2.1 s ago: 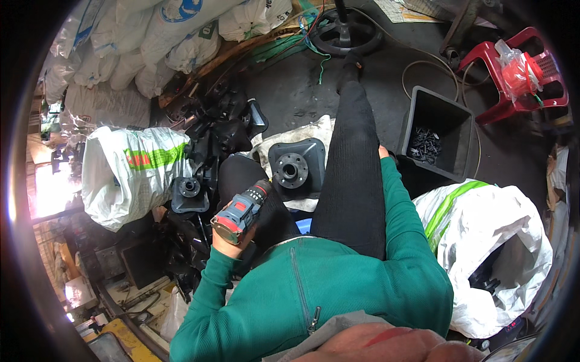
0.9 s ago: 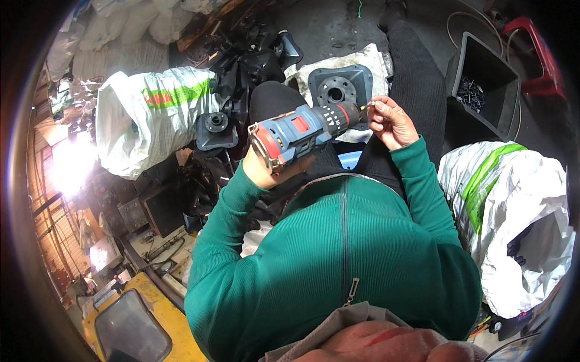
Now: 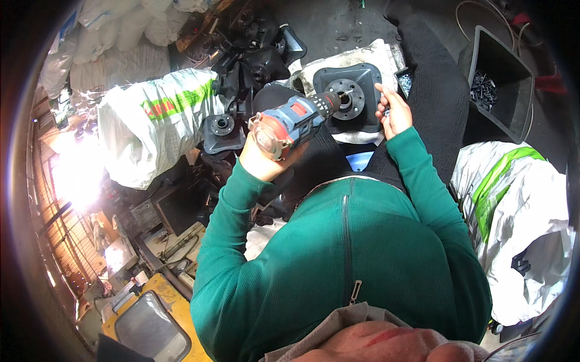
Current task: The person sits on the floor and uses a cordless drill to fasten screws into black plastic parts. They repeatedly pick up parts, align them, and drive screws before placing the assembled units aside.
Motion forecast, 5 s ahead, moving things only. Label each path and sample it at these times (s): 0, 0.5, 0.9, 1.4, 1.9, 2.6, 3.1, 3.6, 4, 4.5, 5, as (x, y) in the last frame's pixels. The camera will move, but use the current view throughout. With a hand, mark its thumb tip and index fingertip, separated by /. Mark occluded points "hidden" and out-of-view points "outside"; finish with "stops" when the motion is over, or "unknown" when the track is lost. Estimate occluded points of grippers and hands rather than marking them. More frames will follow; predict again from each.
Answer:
blue and red cordless drill: (292, 123) (311, 108) (311, 119) (313, 108) (330, 169) (316, 169) stops
black plastic horn with round flange: (349, 97) (347, 85) (349, 75) (347, 83) (346, 88) (240, 173) (222, 186) stops
square black plastic horn: hidden hidden hidden hidden hidden hidden hidden (146, 110) (132, 118) (342, 91) (351, 93)
left hand: (303, 149)/(298, 122) (312, 126)/(314, 103) (322, 118)/(325, 88) (323, 123)/(321, 88) (303, 195)/(299, 155) (239, 158)/(234, 156) (115, 162)/(116, 155) (158, 79)/(158, 79) (164, 82)/(163, 80) (307, 65)/(310, 67) (315, 78)/(309, 70)
right hand: (383, 90)/(374, 87) (357, 76)/(355, 85) (358, 79)/(355, 87) (355, 78)/(358, 90) (379, 65)/(374, 65) (395, 82)/(373, 72) (431, 76)/(413, 54) unknown

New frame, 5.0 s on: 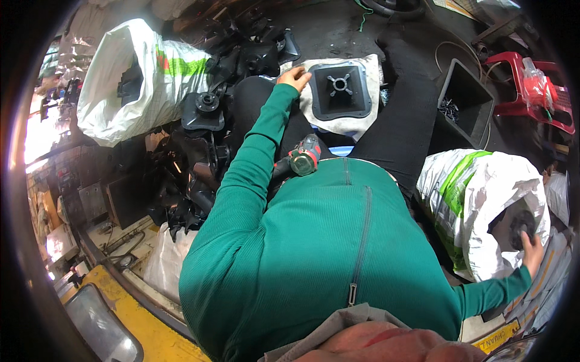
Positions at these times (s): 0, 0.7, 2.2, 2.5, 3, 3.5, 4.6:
blue and red cordless drill: (303, 157) (303, 157) (303, 131) (305, 133) (311, 146) (297, 135) (284, 89)
round flange with holes: (521, 228) (335, 84) (336, 82) (336, 82) (336, 82) (336, 82) (331, 90)
small silver screws: hidden hidden (362, 109) (359, 108) (356, 114) (346, 105) hidden
left hand: (310, 74)/(304, 67) (326, 86)/(321, 75) (313, 148)/(309, 109) (315, 148)/(317, 113) (308, 154)/(315, 114) (303, 146)/(305, 110) (296, 104)/(286, 81)
right hand: (526, 235)/(530, 234) (356, 96)/(358, 88) (364, 95)/(358, 89) (362, 95)/(354, 89) (357, 98)/(344, 92) (351, 101)/(339, 91) (347, 84)/(350, 95)

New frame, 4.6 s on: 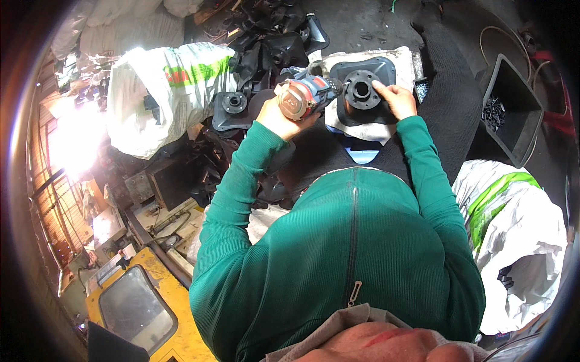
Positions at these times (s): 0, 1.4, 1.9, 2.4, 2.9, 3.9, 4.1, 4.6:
blue and red cordless drill: (305, 96) (299, 79) (310, 84) (313, 75) (324, 130) (316, 150) (300, 128) (311, 112)
small silver screws: hidden hidden hidden hidden (385, 120) (377, 138) hidden hidden
left hand: (314, 119)/(304, 92) (310, 103)/(304, 81) (319, 104)/(317, 82) (324, 104)/(316, 77) (337, 173)/(332, 140) (318, 181)/(325, 149) (312, 161)/(306, 129) (319, 134)/(314, 111)
right hand: (378, 84)/(383, 94) (367, 81)/(378, 94) (370, 89)/(382, 99) (371, 84)/(381, 91) (395, 123)/(385, 111) (379, 133)/(368, 136) (400, 97)/(391, 98) (367, 78)/(375, 88)

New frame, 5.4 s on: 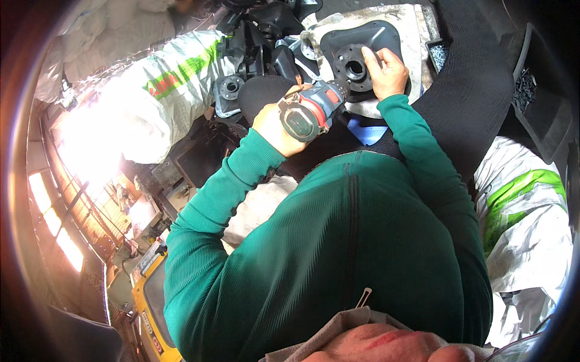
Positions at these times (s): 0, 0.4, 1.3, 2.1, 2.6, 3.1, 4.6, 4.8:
blue and red cordless drill: (313, 110) (291, 116) (312, 166) (303, 159) (315, 107) (335, 98) (293, 179) (293, 171)
small silver screws: hidden hidden (400, 105) (384, 111) hidden hidden (387, 107) (386, 106)
left hand: (313, 130)/(310, 92) (307, 130)/(299, 100) (325, 169)/(323, 137) (313, 167)/(314, 136) (322, 126)/(316, 99) (328, 124)/(326, 90) (317, 176)/(312, 139) (316, 169)/(312, 138)
right hand: (362, 51)/(375, 60) (379, 43)/(380, 50) (413, 83)/(388, 70) (381, 96)/(372, 94) (373, 51)/(380, 62) (371, 53)/(379, 69) (391, 95)/(379, 91) (388, 91)/(377, 91)

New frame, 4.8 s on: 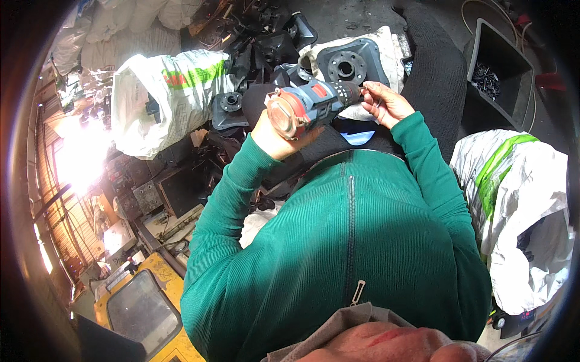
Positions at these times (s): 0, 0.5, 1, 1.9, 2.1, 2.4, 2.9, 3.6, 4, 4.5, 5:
blue and red cordless drill: (307, 106) (311, 109) (305, 82) (308, 72) (305, 79) (307, 82) (302, 109) (320, 155) stops
square black plastic horn: (351, 66) (351, 66) (350, 67) (352, 65) (351, 64) (354, 64) (352, 65) (251, 116) (212, 145) (250, 141) (244, 141)
round flange with holes: (346, 69) (346, 69) (347, 72) (346, 73) (344, 74) (347, 76) (347, 67) (265, 73) (211, 126) (261, 134) (255, 133)
left hand: (319, 133)/(316, 105) (314, 126)/(311, 91) (309, 94)/(304, 73) (314, 78)/(315, 61) (313, 82)/(312, 67) (317, 79)/(322, 65) (306, 123)/(304, 93) (228, 121)/(232, 107) (199, 159)/(202, 153) (241, 146)/(239, 149) (150, 98)/(142, 102)
right hand: (373, 84)/(365, 86) (363, 76)/(358, 84) (361, 61)/(359, 65) (357, 63)/(356, 71) (356, 66)/(355, 74) (357, 67)/(356, 75) (361, 56)/(360, 61) (352, 54)/(332, 58) (305, 77)/(294, 85) (318, 60)/(330, 85) (467, 48)/(470, 37)

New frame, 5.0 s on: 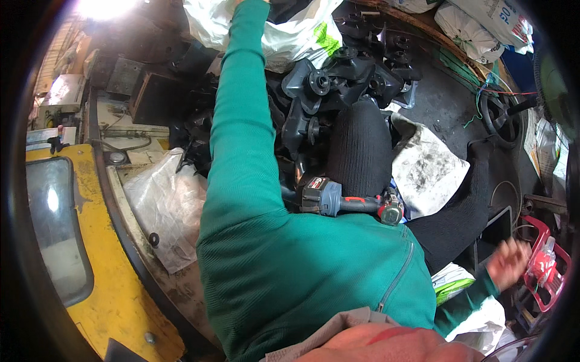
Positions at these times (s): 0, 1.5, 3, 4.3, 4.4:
blue and red cordless drill: (353, 203) (353, 203) (371, 199) (394, 193) (395, 190)
left hand: outside (426, 176)/(426, 166) (371, 209)/(380, 186) (404, 215)/(426, 190) (407, 215)/(427, 188)
right hand: (519, 245)/(522, 241) (451, 350)/(460, 352) (446, 193)/(444, 181) (448, 192)/(438, 181) (449, 190)/(438, 178)

